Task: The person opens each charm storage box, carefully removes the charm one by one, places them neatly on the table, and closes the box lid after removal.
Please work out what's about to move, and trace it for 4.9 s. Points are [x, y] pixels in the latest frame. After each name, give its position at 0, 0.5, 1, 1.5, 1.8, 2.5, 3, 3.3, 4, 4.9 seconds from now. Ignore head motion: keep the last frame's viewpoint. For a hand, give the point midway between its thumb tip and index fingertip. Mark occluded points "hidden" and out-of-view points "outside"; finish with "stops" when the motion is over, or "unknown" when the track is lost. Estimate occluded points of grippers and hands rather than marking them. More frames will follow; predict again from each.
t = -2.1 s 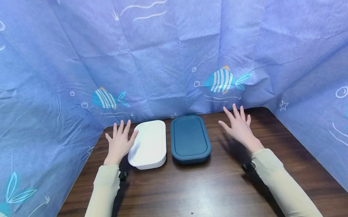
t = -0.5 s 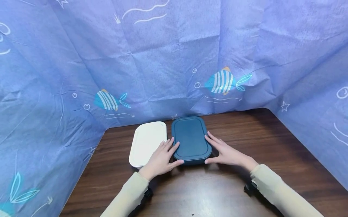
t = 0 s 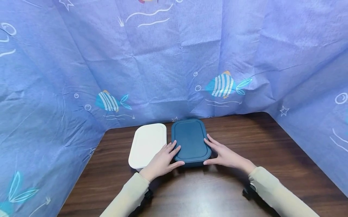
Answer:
dark blue box lid: [191, 140] [191, 139] [190, 133] [189, 129] [190, 130] [190, 122] [188, 116] [190, 118] [186, 130] [177, 151]
left hand: [182, 156] [182, 155] [181, 146] [180, 139] [181, 140] [180, 135] [172, 130] [162, 128] [152, 132] [147, 134]
right hand: [205, 151] [204, 148] [203, 140] [203, 129] [198, 127] [198, 119] [207, 106] [211, 105] [215, 121] [199, 133]

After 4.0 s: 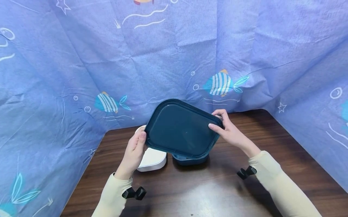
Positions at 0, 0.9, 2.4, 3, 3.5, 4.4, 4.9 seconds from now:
dark blue box lid: [183, 128] [174, 150] [175, 174] [177, 181] stops
left hand: [149, 131] [145, 133] [153, 162] [156, 166] stops
right hand: [212, 120] [196, 131] [186, 154] [187, 161] [187, 162] stops

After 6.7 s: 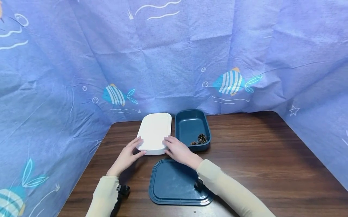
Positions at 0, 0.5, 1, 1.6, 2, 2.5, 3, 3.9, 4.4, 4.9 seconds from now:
white box lid: [154, 131] [154, 131] [154, 131] [153, 127] [154, 125] [154, 121] [149, 123] [134, 109] [132, 124] [111, 118]
left hand: [144, 146] [146, 149] [144, 148] [146, 139] [147, 134] [145, 132] [133, 132] [115, 122] [108, 128] [87, 125]
right hand: [163, 148] [163, 148] [162, 147] [160, 140] [160, 134] [166, 122] [171, 117] [162, 115] [159, 113] [134, 135]

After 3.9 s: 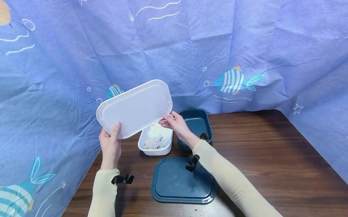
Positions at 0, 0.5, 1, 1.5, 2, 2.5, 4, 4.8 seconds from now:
white box lid: [135, 109] [133, 124] [114, 118] [112, 134] [116, 148] [118, 151] stops
left hand: [117, 122] [110, 127] [90, 124] [90, 136] [96, 148] [101, 156] [118, 134] [144, 142]
right hand: [163, 114] [160, 112] [136, 134] [127, 154] [126, 166] [126, 167] [130, 127] [151, 130]

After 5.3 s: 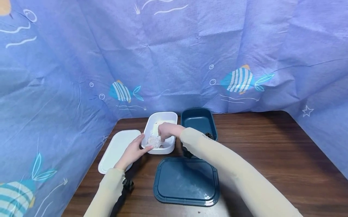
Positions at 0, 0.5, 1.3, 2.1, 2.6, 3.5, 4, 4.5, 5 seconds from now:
white star charm: [155, 142] [156, 143] [155, 142] [159, 118] [176, 110] [218, 94] [229, 102] [229, 118] [227, 123]
right hand: [163, 139] [165, 144] [164, 143] [168, 122] [185, 114] [229, 100] [239, 110] [239, 125] [237, 132]

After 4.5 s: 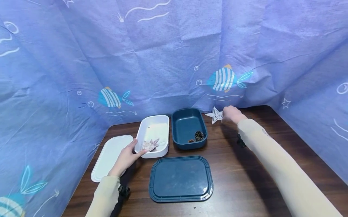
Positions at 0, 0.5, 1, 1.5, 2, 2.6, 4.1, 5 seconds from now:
white star charm: [215, 115] [215, 120] [215, 123] stops
right hand: [225, 121] [224, 128] [224, 130] [224, 130] [224, 130] [224, 130] [156, 119] [151, 141]

